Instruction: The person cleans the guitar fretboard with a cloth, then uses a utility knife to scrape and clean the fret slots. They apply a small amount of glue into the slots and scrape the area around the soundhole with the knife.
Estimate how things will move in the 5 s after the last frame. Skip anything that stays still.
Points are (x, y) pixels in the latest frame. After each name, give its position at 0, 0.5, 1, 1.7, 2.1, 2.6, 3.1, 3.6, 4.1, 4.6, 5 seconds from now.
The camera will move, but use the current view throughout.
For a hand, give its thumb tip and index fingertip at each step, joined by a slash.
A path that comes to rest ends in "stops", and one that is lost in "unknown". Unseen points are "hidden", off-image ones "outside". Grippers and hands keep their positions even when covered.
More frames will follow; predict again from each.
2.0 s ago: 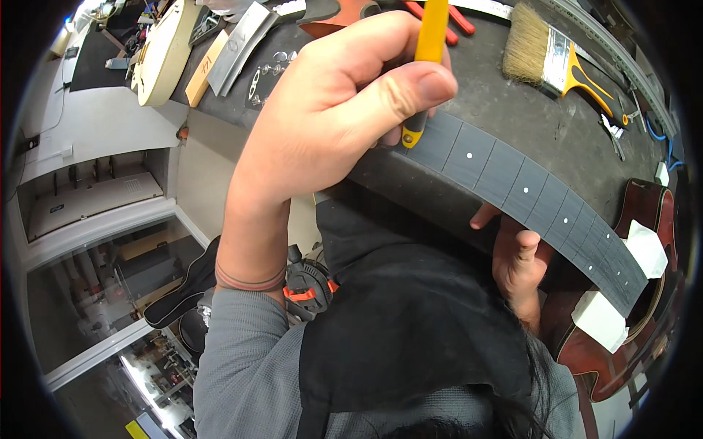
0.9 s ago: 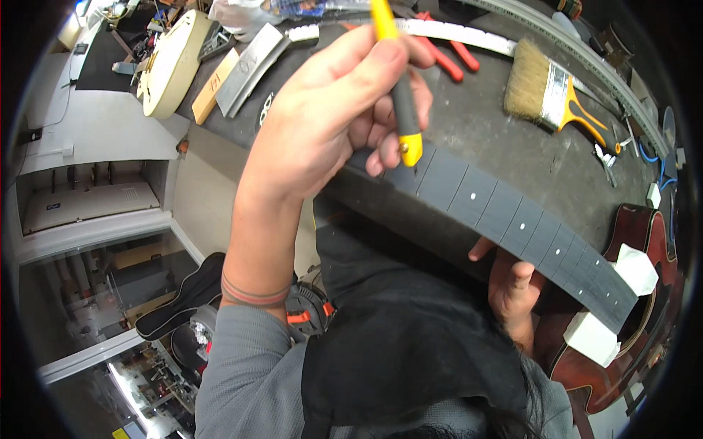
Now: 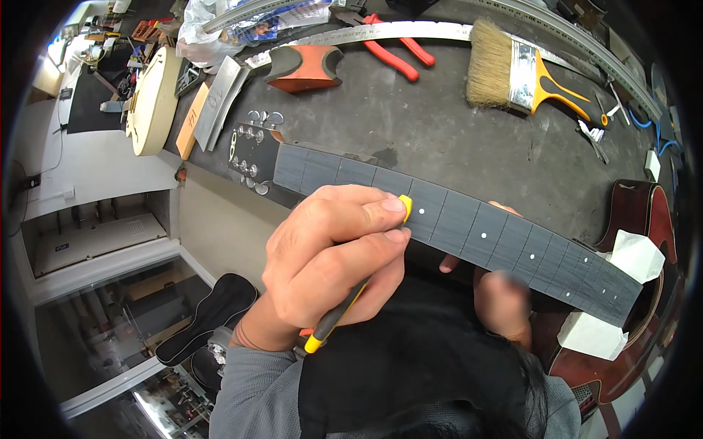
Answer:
yellow and black utility knife: (360, 280) (368, 276) (370, 275) (375, 278) (365, 281) (371, 276) (374, 276) (353, 308) (407, 136) (428, 139) (423, 141)
left hand: (395, 227)/(396, 234) (396, 221)/(397, 229) (397, 217)/(396, 227) (400, 220)/(399, 235) (395, 224)/(393, 237) (400, 218)/(399, 230) (400, 216)/(393, 232) (379, 261)/(377, 265) (428, 213)/(422, 139) (439, 205)/(422, 149) (458, 201)/(449, 163)
right hand: (491, 281)/(483, 197) (489, 283)/(481, 198) (488, 285)/(479, 198) (492, 281)/(477, 198) (492, 278)/(478, 199) (488, 279)/(482, 198) (484, 278)/(479, 199) (491, 277)/(477, 202) (492, 276)/(484, 204) (500, 280)/(486, 219) (502, 279)/(483, 218)

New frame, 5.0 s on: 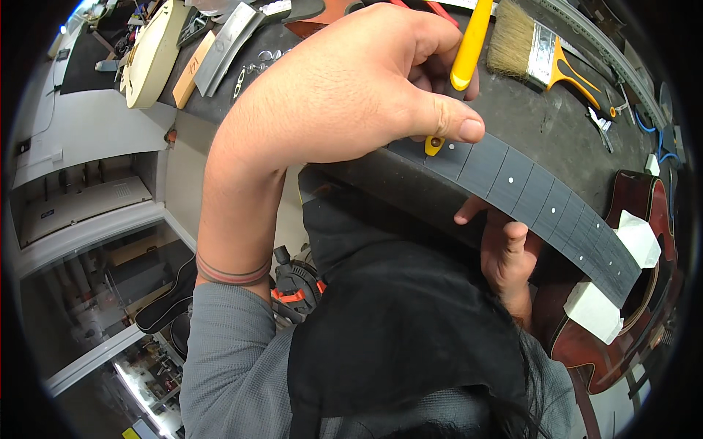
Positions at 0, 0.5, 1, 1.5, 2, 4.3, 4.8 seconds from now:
yellow and black utility knife: (462, 75) (463, 76) (460, 63) (342, 166) (387, 248) (437, 223) (429, 224)
left hand: (496, 134)/(483, 103) (491, 131)/(481, 88) (510, 93)/(489, 75) (385, 190)/(361, 151) (414, 240)/(394, 209) (454, 176)/(459, 172) (454, 175)/(452, 176)
right hand: (519, 237)/(499, 176) (515, 239)/(498, 177) (514, 240)/(498, 181) (516, 240)/(513, 159) (519, 238)/(515, 161) (515, 244)/(508, 160) (516, 242)/(502, 160)

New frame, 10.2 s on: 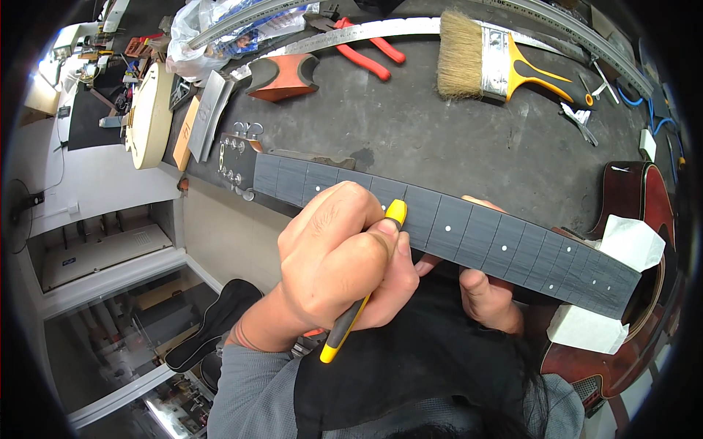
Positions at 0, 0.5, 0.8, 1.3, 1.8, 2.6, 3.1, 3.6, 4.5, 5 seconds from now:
yellow and black utility knife: (367, 282) (363, 298) (346, 294) (407, 160) (414, 153) (428, 159) (426, 150) (425, 150) (422, 153) (414, 153)
left hand: (395, 228)/(377, 245) (384, 252)/(372, 259) (395, 259)/(372, 248) (443, 223)/(433, 136) (454, 189)/(439, 167) (459, 194)/(434, 179) (464, 171)/(443, 165) (461, 178)/(441, 173) (460, 186)/(438, 174) (457, 184)/(434, 172)
right hand: (467, 281)/(457, 193) (466, 282)/(457, 191) (473, 276)/(458, 189) (479, 275)/(463, 193) (506, 276)/(468, 208) (495, 270)/(465, 205) (494, 273)/(463, 204) (488, 273)/(462, 198) (483, 273)/(466, 190) (482, 276)/(469, 189)

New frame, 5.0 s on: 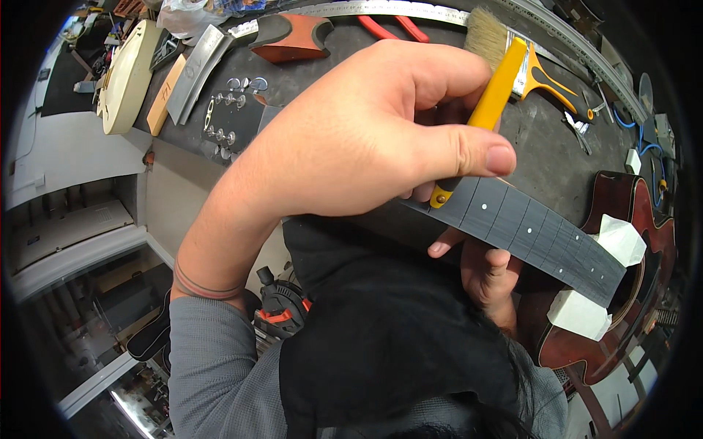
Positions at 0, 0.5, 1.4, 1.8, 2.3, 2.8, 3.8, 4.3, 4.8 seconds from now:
yellow and black utility knife: (481, 124) (476, 124) (187, 128) (354, 280) (341, 280) (425, 238) (420, 180) stops
left hand: (515, 162)/(484, 148) (516, 141)/(483, 144) (180, 136)/(242, 115) (395, 286)/(342, 249) (382, 266)/(342, 243) (412, 236)/(423, 225) (392, 217)/(405, 203) (372, 244)/(375, 244) (334, 252)/(324, 257)
right hand: (505, 259)/(479, 175) (504, 258)/(479, 175) (497, 264)/(470, 196) (492, 254)/(464, 197) (480, 242)/(457, 195) (464, 366)/(449, 342) (437, 233)/(440, 214) (554, 357)/(543, 338) (545, 20)/(552, 12)

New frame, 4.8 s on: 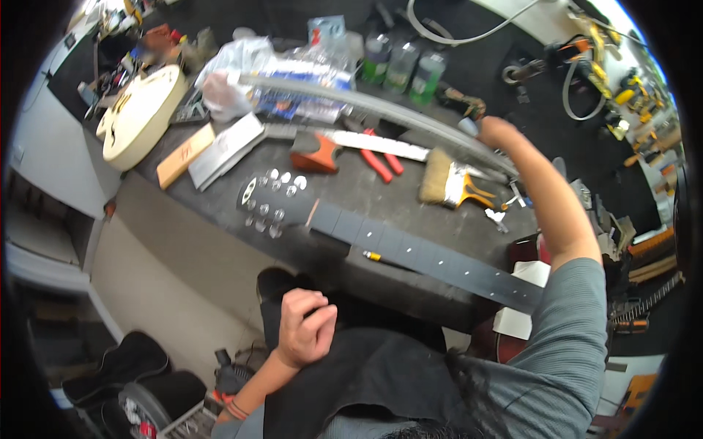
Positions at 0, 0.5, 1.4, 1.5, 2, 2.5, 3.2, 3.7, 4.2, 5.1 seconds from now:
small white glue bottle: (471, 128) (485, 118) (326, 282) (329, 267) (341, 246) (339, 245) (339, 245) (340, 245) (314, 220) (332, 241)
left hand: (332, 312)/(333, 309) (331, 291)/(330, 294) (336, 308)/(327, 264) (342, 298)/(330, 246) (363, 250)/(348, 217) (361, 240)/(350, 217) (361, 237)/(350, 219) (363, 237)/(352, 219) (327, 218)/(321, 191) (332, 258)/(326, 221)
right hand: (476, 142)/(484, 134) (500, 117)/(509, 119) (410, 327)/(412, 313) (413, 316)/(414, 308) (412, 312)/(410, 306) (411, 313)/(410, 305) (414, 312)/(411, 305) (411, 314)/(410, 305) (408, 317)/(406, 312) (611, 151)/(614, 151)

